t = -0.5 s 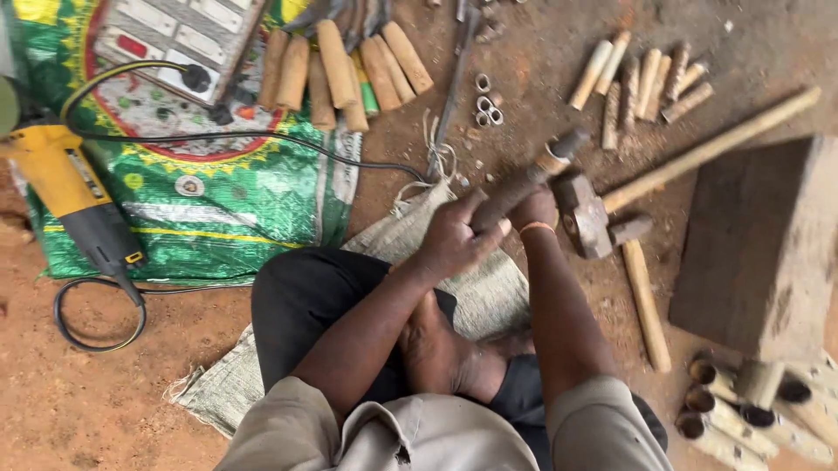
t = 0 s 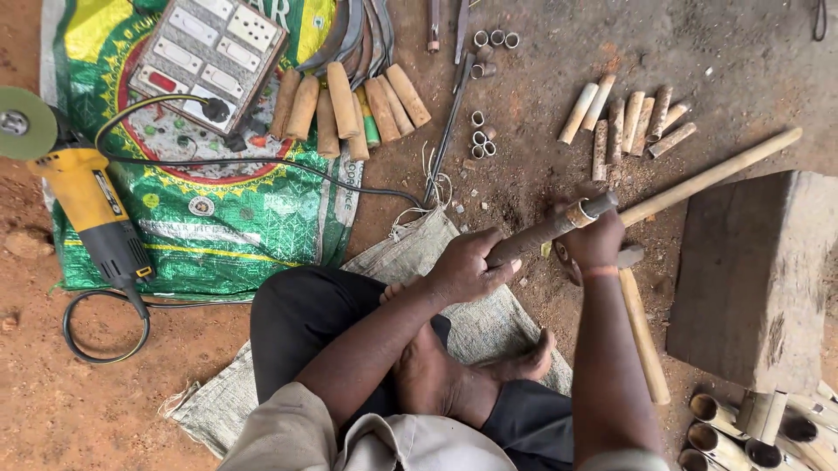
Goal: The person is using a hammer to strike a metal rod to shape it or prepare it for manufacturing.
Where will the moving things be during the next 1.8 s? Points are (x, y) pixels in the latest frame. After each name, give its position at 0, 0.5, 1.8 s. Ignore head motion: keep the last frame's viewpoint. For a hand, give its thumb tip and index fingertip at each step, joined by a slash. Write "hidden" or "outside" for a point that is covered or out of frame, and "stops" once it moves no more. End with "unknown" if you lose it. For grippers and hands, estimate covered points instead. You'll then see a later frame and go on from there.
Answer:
long rusty metal blade with ferrule: (540, 235) (512, 260) (479, 274)
small wooden-handled hammer: (638, 321) (656, 324) (643, 324)
thin dark metal rod: (449, 124) (449, 124) (482, 81)
left hand: (517, 265)/(500, 255) (508, 263)/(509, 253) (466, 110)/(462, 92)
right hand: (562, 208)/(577, 190) (622, 319)/(647, 317) (605, 322)/(634, 320)

